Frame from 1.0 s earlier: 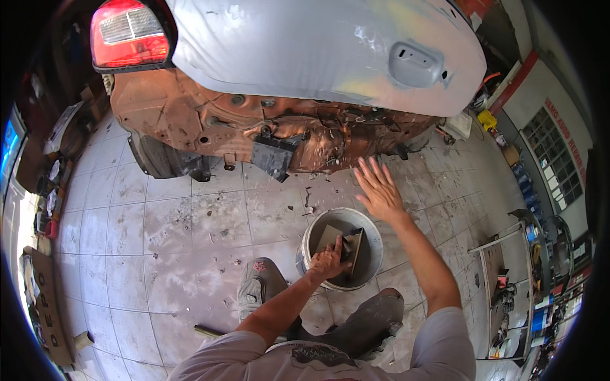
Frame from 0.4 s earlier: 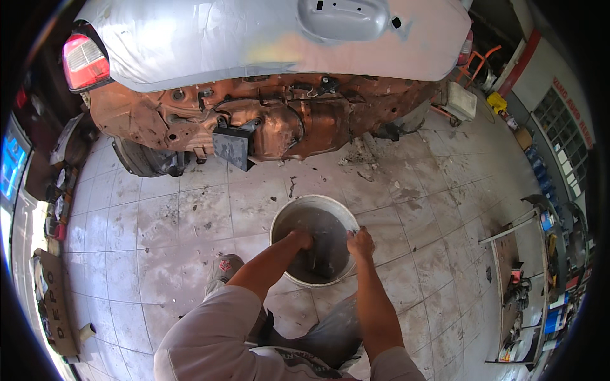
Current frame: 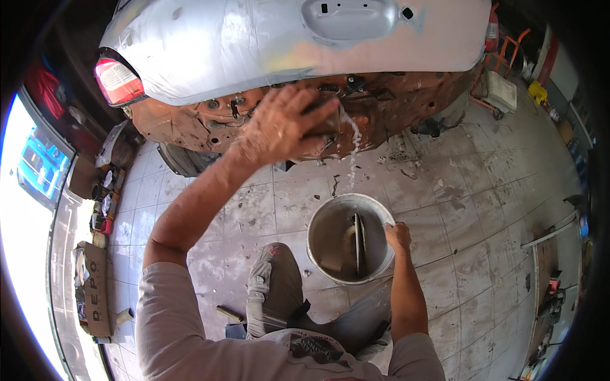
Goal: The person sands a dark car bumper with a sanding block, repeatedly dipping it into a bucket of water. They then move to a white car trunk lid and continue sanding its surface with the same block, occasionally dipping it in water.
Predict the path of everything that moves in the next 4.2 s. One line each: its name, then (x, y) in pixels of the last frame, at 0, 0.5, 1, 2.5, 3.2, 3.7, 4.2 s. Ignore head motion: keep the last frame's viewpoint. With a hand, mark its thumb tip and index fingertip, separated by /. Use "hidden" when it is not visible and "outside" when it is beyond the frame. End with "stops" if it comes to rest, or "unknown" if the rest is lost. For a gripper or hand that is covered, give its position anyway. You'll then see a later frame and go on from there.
dark sanding block: (313, 114) (336, 58) (305, 58) (257, 60) (254, 43) (271, 46) (246, 43)
left hand: (310, 148)/(324, 112) (317, 83)/(343, 61) (298, 86)/(321, 65) (279, 83)/(291, 61) (269, 54)/(267, 29) (284, 66)/(299, 42) (261, 59)/(257, 33)

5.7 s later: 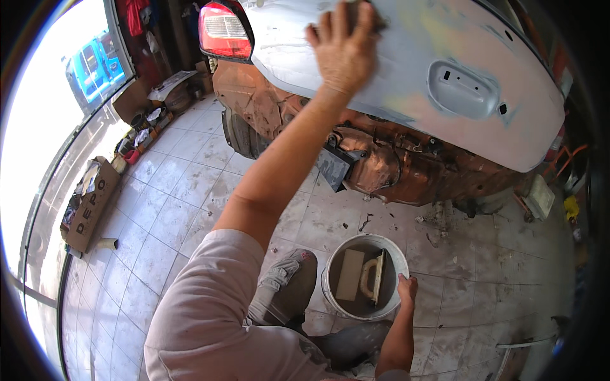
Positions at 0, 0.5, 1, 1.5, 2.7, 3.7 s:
dark sanding block: (360, 18) (378, 82) (443, 49) (349, 278) hidden (421, 31)
left hand: (368, 38)/(365, 9) (377, 79)/(398, 59) (434, 65)/(453, 38) (347, 286)/(351, 273) (456, 61)/(478, 41) (420, 35)/(447, 26)
right hand: (400, 273)/(405, 280) (396, 273)/(401, 280) (393, 272)/(396, 279) (390, 268)/(391, 273) (394, 274)/(397, 281) (393, 272)/(396, 280)

